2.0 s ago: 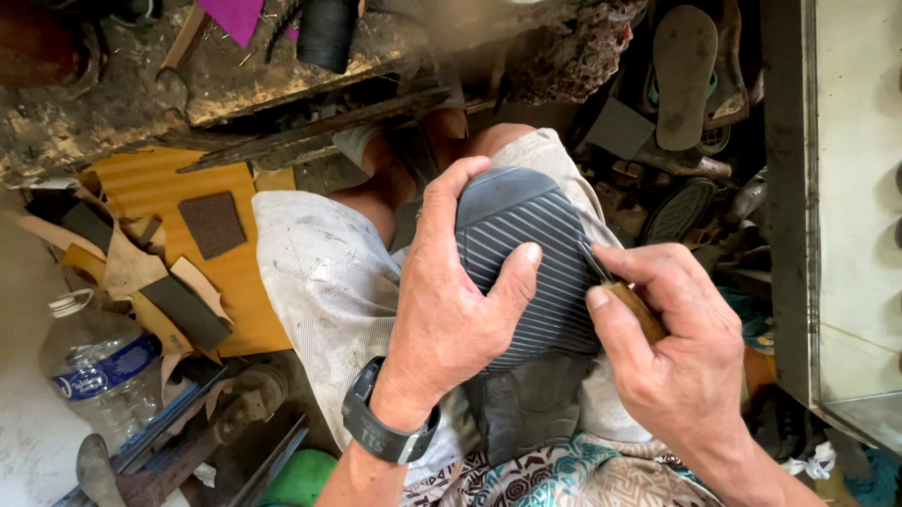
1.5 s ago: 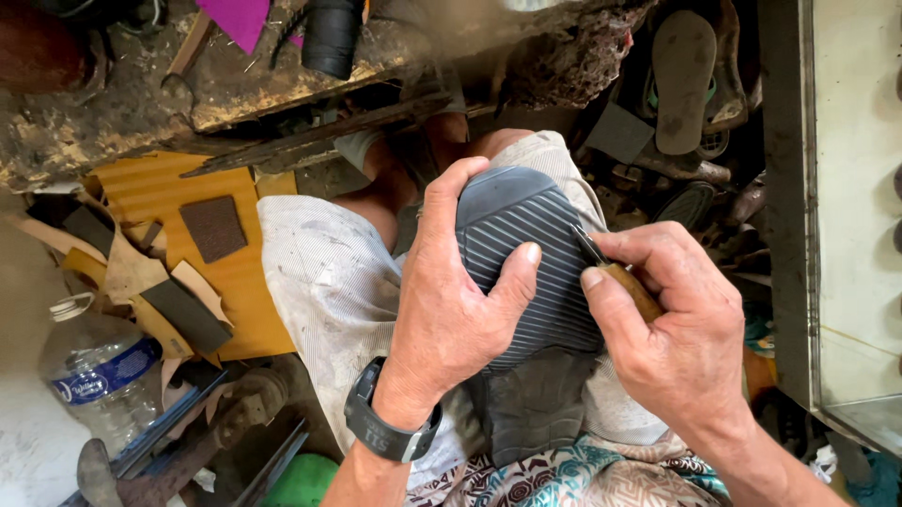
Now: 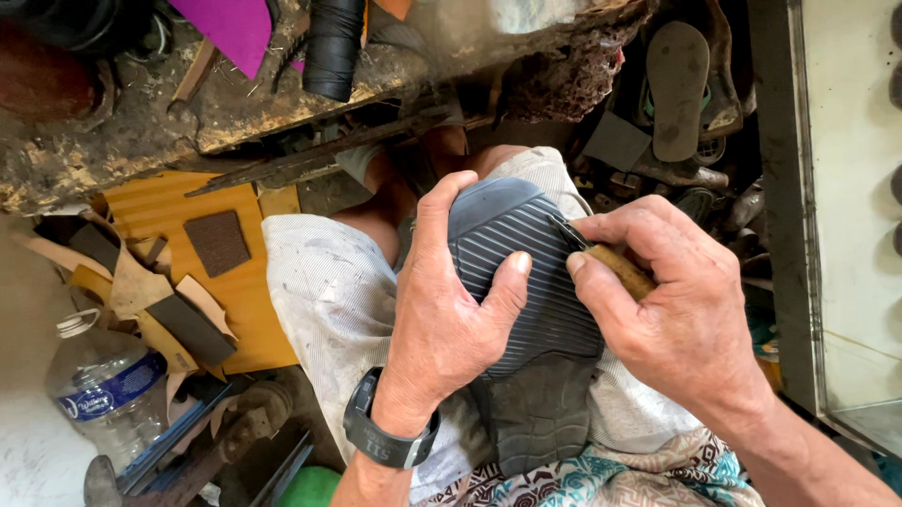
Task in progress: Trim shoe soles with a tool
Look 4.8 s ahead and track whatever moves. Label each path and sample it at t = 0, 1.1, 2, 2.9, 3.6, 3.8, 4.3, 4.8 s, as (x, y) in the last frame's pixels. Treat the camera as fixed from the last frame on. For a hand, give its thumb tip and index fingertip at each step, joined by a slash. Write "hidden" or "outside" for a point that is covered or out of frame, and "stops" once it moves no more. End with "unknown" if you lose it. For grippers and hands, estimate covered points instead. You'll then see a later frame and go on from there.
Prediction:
black shoe with ribbed sole: (533, 318) (533, 316) (531, 302) (529, 303) (538, 343) (577, 424) (574, 422) (565, 401)
wooden-handled trimming tool: (606, 259) (596, 235) (594, 217) (586, 205) (635, 253) (674, 342) (669, 368) (667, 344)
left hand: (517, 258)/(468, 175) (516, 252)/(467, 170) (515, 245)/(469, 163) (516, 241)/(469, 158) (552, 272)/(529, 185) (611, 347)/(597, 263) (589, 365)/(530, 299) (583, 335)/(523, 299)
right hand: (584, 251)/(583, 236) (573, 232)/(579, 215) (573, 219)/(568, 197) (567, 210)/(573, 189) (610, 263)/(594, 223) (657, 350)/(644, 304) (642, 363)/(630, 327) (640, 339)/(629, 308)

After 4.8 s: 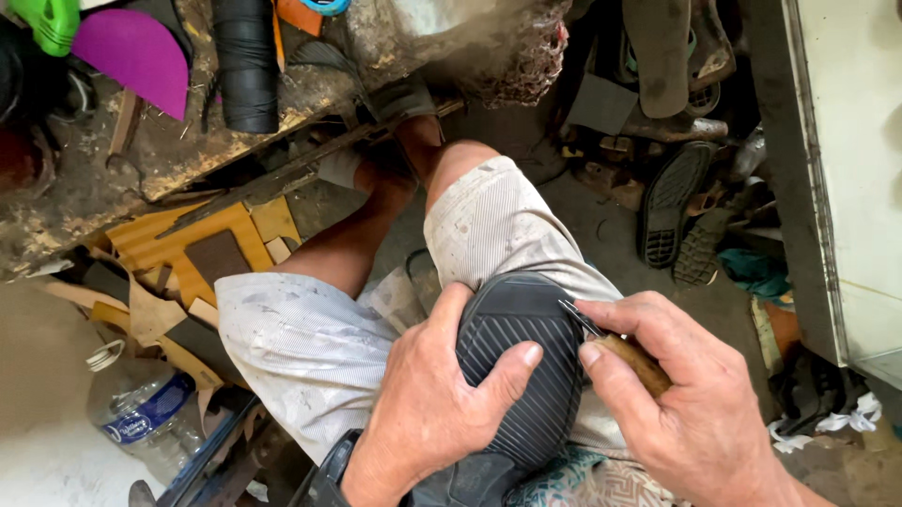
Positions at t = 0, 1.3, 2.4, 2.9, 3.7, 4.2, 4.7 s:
black shoe with ribbed sole: (524, 415) (518, 403) (515, 402) (511, 407) (507, 410) (498, 416) (430, 447)
wooden-handled trimming tool: (620, 349) (606, 318) (598, 302) (582, 299) (567, 291) (581, 284) (613, 368)
left hand: (535, 348)/(480, 309) (532, 347)/(480, 304) (531, 347)/(476, 320) (530, 348)/(474, 327) (528, 349)/(472, 328) (531, 349)/(472, 331) (534, 420)/(486, 355)
right hand: (592, 347)/(581, 314) (586, 326)/(583, 299) (577, 315)/(568, 286) (564, 310)/(542, 278) (552, 307)/(531, 279) (561, 307)/(549, 281) (586, 375)/(575, 337)

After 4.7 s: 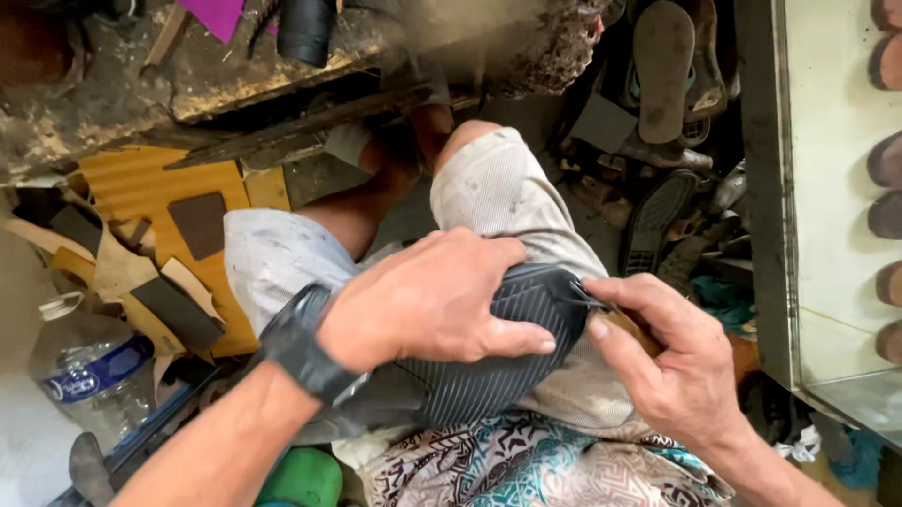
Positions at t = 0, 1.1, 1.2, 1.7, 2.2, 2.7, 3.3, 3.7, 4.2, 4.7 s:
black shoe with ribbed sole: (444, 373) (407, 350) (409, 340) (421, 312) (427, 307) (427, 304) (427, 306) (426, 307) (429, 297) (434, 292)
wooden-handled trimming tool: (623, 318) (635, 310) (638, 307) (640, 281) (642, 270) (644, 265) (645, 257) (638, 250) (646, 255) (642, 247)
left hand: (551, 350)/(504, 297) (509, 414)/(543, 316) (511, 411)/(548, 310) (511, 394)/(541, 282) (514, 389)/(544, 277) (519, 385)/(546, 276) (530, 383)/(547, 276) (535, 379)/(542, 276) (524, 347)/(549, 288) (525, 333)/(555, 298)
right hand: (596, 324)/(589, 289) (614, 319)/(605, 286) (616, 310)/(606, 281) (615, 286)/(603, 259) (618, 278)/(607, 254) (620, 276)/(611, 254) (621, 270)/(609, 245) (615, 262)/(606, 239) (623, 266)/(599, 230) (620, 257)/(598, 232)

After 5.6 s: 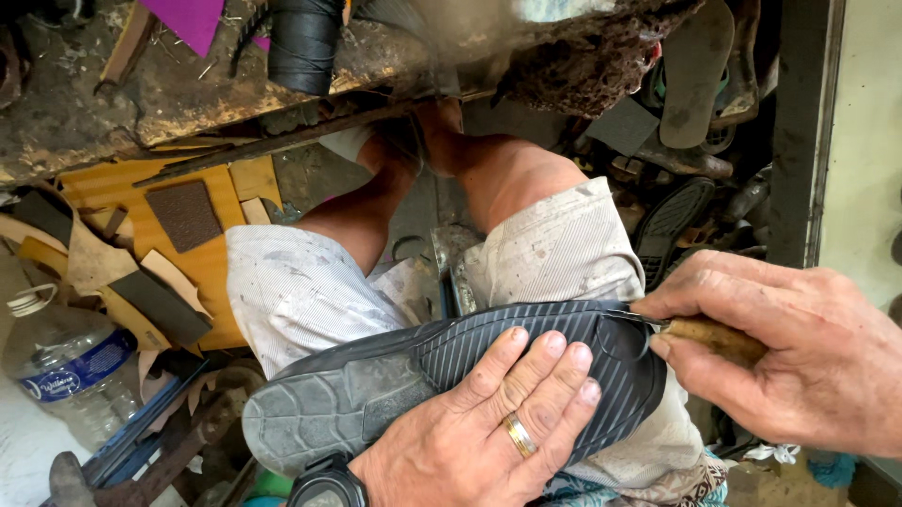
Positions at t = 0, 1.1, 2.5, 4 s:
black shoe with ribbed sole: (448, 383) (450, 386) (448, 398) (440, 333)
wooden-handled trimming tool: (688, 330) (676, 324) (694, 300) (657, 361)
left hand: (556, 446)/(591, 396) (556, 440)/(587, 397) (554, 488)/(600, 440) (372, 486)/(251, 422)
right hand: (658, 339)/(642, 310) (654, 334)/(630, 310) (706, 269)/(683, 269) (623, 314)/(609, 298)

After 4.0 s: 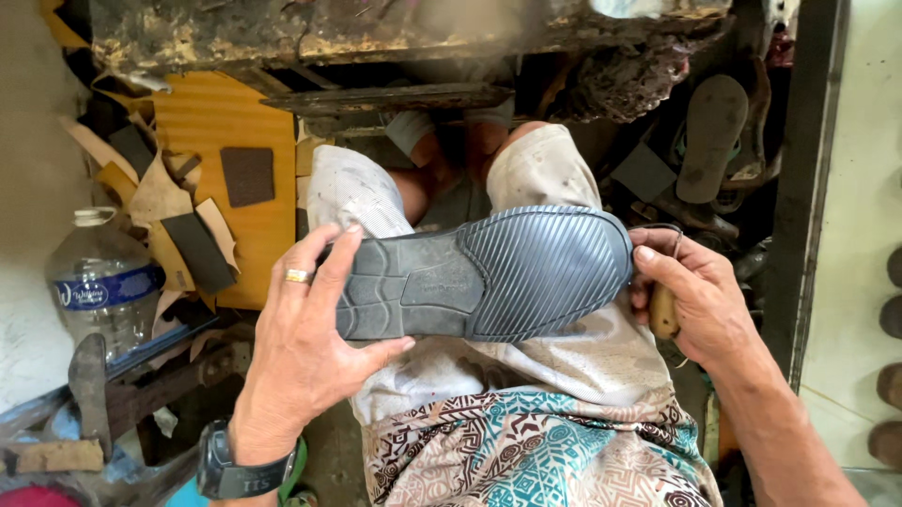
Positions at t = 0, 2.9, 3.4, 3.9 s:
black shoe with ribbed sole: (472, 279) (678, 143) stops
left hand: (410, 346)/(352, 233) (372, 257)/(382, 239) outside outside
right hand: (639, 255)/(629, 246) (639, 331)/(650, 334) (637, 318)/(633, 294) (632, 292)/(633, 290)

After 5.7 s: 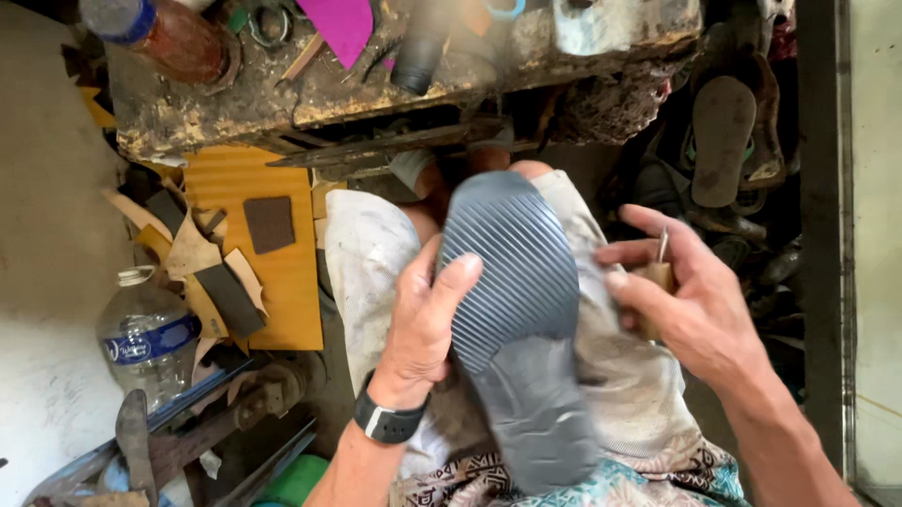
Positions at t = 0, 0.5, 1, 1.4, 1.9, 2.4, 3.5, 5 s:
black shoe with ribbed sole: (516, 327) (535, 364) (529, 359) (521, 354) (520, 349) (515, 343) (517, 326) (514, 315)
wooden-handled trimming tool: (658, 279) (656, 324) (621, 361) (606, 354) (604, 353) (585, 340) (586, 314) (566, 283)
left hand: (477, 263)/(487, 246) (465, 321)/(466, 283) (467, 319)/(466, 283) (465, 317)/(463, 285) (464, 314)/(464, 283) (467, 309)/(463, 277) (468, 301)/(465, 270) (465, 294)/(462, 263)
right hand: (606, 289)/(610, 219) (659, 346)/(647, 326) (605, 366)/(594, 322) (593, 361)/(582, 320) (597, 362)/(577, 324) (589, 358)/(579, 311) (578, 308)/(566, 282) (557, 277)/(548, 254)

